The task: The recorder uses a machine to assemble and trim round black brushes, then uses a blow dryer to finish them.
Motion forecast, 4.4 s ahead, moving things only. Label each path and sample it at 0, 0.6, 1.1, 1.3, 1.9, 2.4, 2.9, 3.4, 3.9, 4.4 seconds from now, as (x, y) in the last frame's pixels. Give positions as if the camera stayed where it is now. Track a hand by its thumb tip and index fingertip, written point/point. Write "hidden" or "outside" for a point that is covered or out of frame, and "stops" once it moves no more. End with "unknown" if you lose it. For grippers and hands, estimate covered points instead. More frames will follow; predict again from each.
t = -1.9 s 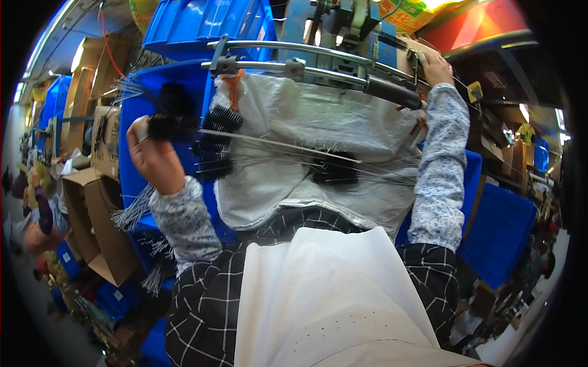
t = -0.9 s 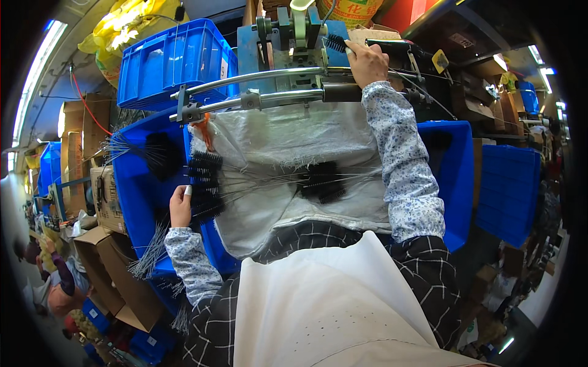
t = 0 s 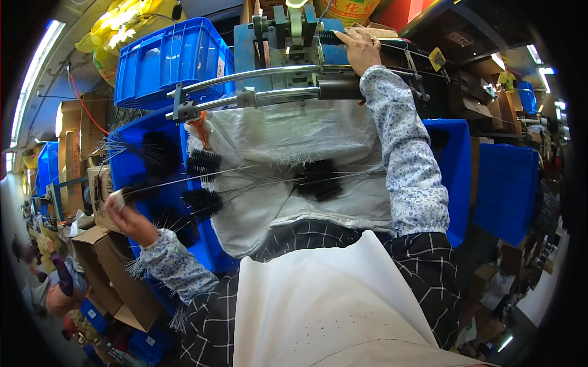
black wire-handled brush: (328, 38) (312, 38) (305, 38) (298, 38) (286, 38) (338, 35) hidden hidden hidden hidden
black wire-handled brush: (142, 190) (131, 209) (128, 212) (127, 212) (130, 206) (144, 187) (225, 157) (334, 45) (327, 42) (329, 39)
black wire-handled brush: hidden hidden hidden hidden hidden hidden hidden (196, 175) (183, 177) (122, 214)
sliding machine carriage with dark metal sleeve: (344, 89) (320, 87) (313, 87) (304, 87) (290, 92) (352, 86) (340, 89) stops
left hand: (119, 203)/(118, 196) (111, 224)/(103, 217) (111, 224)/(102, 223) (109, 229)/(101, 222) (111, 219)/(104, 213) (127, 193)/(117, 191) (191, 162)/(192, 154) (175, 172)/(173, 169) (162, 176)/(164, 177) (100, 226)/(95, 219)
right hand: (348, 43)/(338, 31) (340, 53)/(343, 38) (334, 53)/(337, 37) (326, 53)/(329, 37) (315, 52)/(316, 40) (372, 38)/(374, 34) (363, 137)/(351, 120) (345, 54)/(344, 45) (341, 50)/(338, 41) (348, 52)/(348, 35)

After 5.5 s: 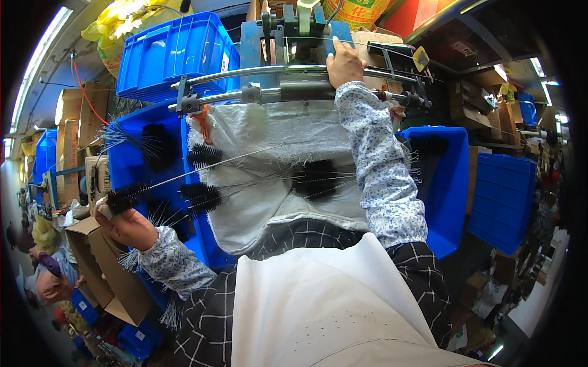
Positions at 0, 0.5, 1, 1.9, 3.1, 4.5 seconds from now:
black wire-handled brush: (305, 38) (286, 38) (297, 37) (334, 39) hidden hidden
black wire-handled brush: (128, 196) (131, 193) (133, 193) (132, 195) (339, 45) (317, 40)
black wire-handled brush: hidden hidden hidden hidden (202, 158) (117, 198)
sliding machine carriage with dark metal sleeve: (307, 88) (283, 92) (295, 91) (343, 90) (347, 92) (321, 88)
left hand: (102, 213)/(98, 204) (105, 208)/(99, 199) (107, 209)/(100, 200) (125, 190)/(111, 184) (181, 152)/(179, 146) (94, 215)/(87, 206)
right hand: (331, 56)/(336, 40) (313, 54)/(318, 39) (325, 50)/(324, 39) (371, 51)/(374, 44) (352, 54)/(350, 46) (344, 54)/(348, 40)

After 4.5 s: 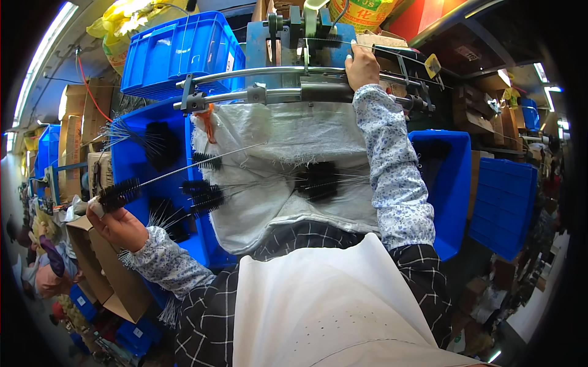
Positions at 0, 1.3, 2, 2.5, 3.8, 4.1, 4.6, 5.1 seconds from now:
black wire-handled brush: (323, 42) hidden (307, 40) (323, 41) hidden hidden hidden hidden
black wire-handled brush: (120, 194) (126, 190) (128, 194) (129, 191) (344, 53) (338, 45) stops
black wire-handled brush: (208, 161) (208, 161) (208, 161) (208, 161) (208, 161) (207, 162) (196, 160) (135, 174)
sliding machine carriage with dark metal sleeve: (326, 90) hidden (309, 92) (327, 90) (345, 93) stops
left hand: (97, 210)/(90, 201) (102, 207)/(94, 198) (103, 210)/(96, 201) (103, 209)/(99, 198) (171, 149)/(175, 146) (189, 157)/(191, 154) (178, 156)/(180, 159) (108, 186)/(108, 178)

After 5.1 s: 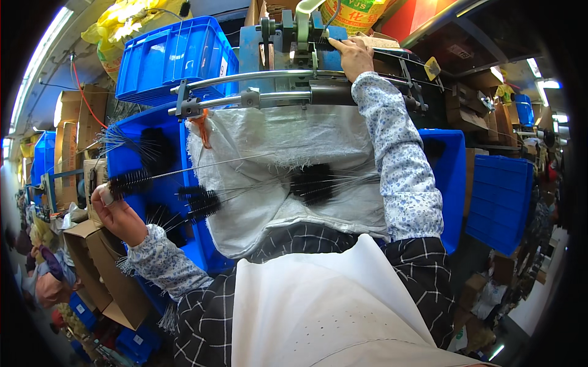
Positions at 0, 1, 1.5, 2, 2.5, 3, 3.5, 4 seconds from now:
black wire-handled brush: (325, 45) (307, 43) (288, 43) (289, 43) (303, 43) (341, 43) (350, 46) (352, 40)
black wire-handled brush: (130, 183) (124, 202) (124, 200) (121, 202) (120, 205) (147, 181) (220, 157) (219, 169)
sliding machine carriage with dark metal sleeve: (336, 95) (311, 91) (286, 95) (289, 96) (305, 93) (348, 94) stops
left hand: (104, 194)/(103, 187) (100, 214)/(94, 207) (99, 213)/(94, 206) (96, 216)/(91, 208) (97, 219)/(92, 212) (118, 189)/(117, 181) (180, 154)/(182, 146) (183, 157)/(186, 149)
right hand: (341, 49)/(331, 41) (333, 59)/(338, 45) (312, 58)/(317, 43) (315, 59)/(319, 43) (328, 58)/(332, 43) (368, 52)/(371, 44) (390, 72)/(385, 64) (393, 51)/(389, 45)

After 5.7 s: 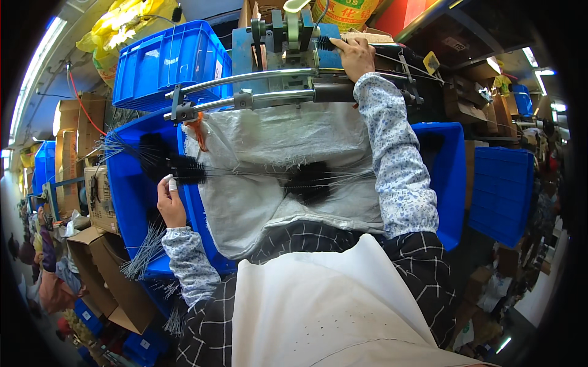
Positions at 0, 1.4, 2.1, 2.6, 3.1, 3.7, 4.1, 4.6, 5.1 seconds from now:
black wire-handled brush: (325, 43) (303, 42) (279, 43) (287, 41) (327, 41) (346, 97) hidden hidden hidden
black wire-handled brush: (189, 176) (130, 219) (141, 206) (140, 204) (143, 202) (224, 164) (272, 162) (332, 47) (330, 45)
sliding machine carriage with dark metal sleeve: (340, 93) (307, 91) (279, 96) (287, 93) (337, 91) stops
left hand: (172, 182)/(168, 177) (106, 236)/(100, 218) (112, 219)/(112, 205) (118, 213)/(111, 201) (115, 210)/(118, 198) (192, 163)/(191, 152) (242, 165)/(245, 158) (175, 180)/(177, 179) (169, 181)/(171, 184)
right hand: (341, 49)/(333, 40) (330, 58)/(335, 43) (305, 57)/(309, 42) (312, 59)/(317, 44) (354, 57)/(356, 46) (387, 115)/(379, 107) (292, 158)/(284, 158) (347, 57)/(345, 48) (347, 57)/(344, 48)

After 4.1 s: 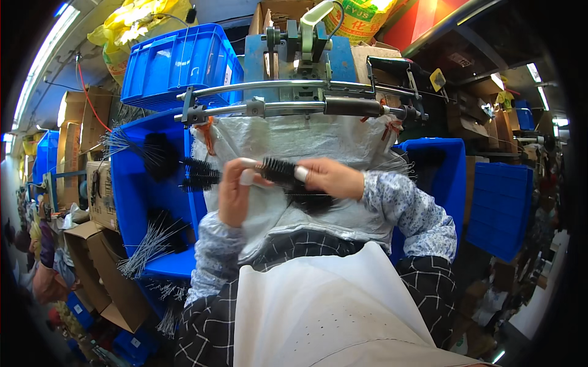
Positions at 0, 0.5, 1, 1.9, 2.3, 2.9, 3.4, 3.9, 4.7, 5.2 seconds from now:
black wire-handled brush: (280, 171) (343, 60) (341, 58) (338, 55) (319, 53) (303, 53) (291, 52) (290, 52) (291, 52) (325, 54)
black wire-handled brush: (198, 183) (200, 186) (195, 186) (171, 199) (163, 205) (165, 206) (168, 209) (173, 209) (178, 208) (177, 206)
sliding machine carriage with dark metal sleeve: (353, 106) (353, 106) (353, 106) (345, 105) (323, 103) (305, 104) (291, 106) (290, 105) (291, 105) (330, 103)
left hand: (250, 172)/(254, 165) (179, 182)/(181, 181) (175, 183)/(176, 186) (132, 198)/(137, 189) (126, 205)/(131, 193) (127, 206)/(131, 196) (130, 208)/(134, 199) (135, 207)/(138, 198) (139, 207)/(144, 195) (138, 202)/(144, 194)
right hand: (300, 168)/(291, 168) (357, 71)/(356, 62) (357, 70)/(354, 62) (362, 74)/(368, 60) (344, 71)/(349, 56) (330, 69)/(333, 55) (321, 67)/(322, 56) (319, 66)/(319, 56) (321, 66)/(321, 56) (350, 71)/(354, 58)

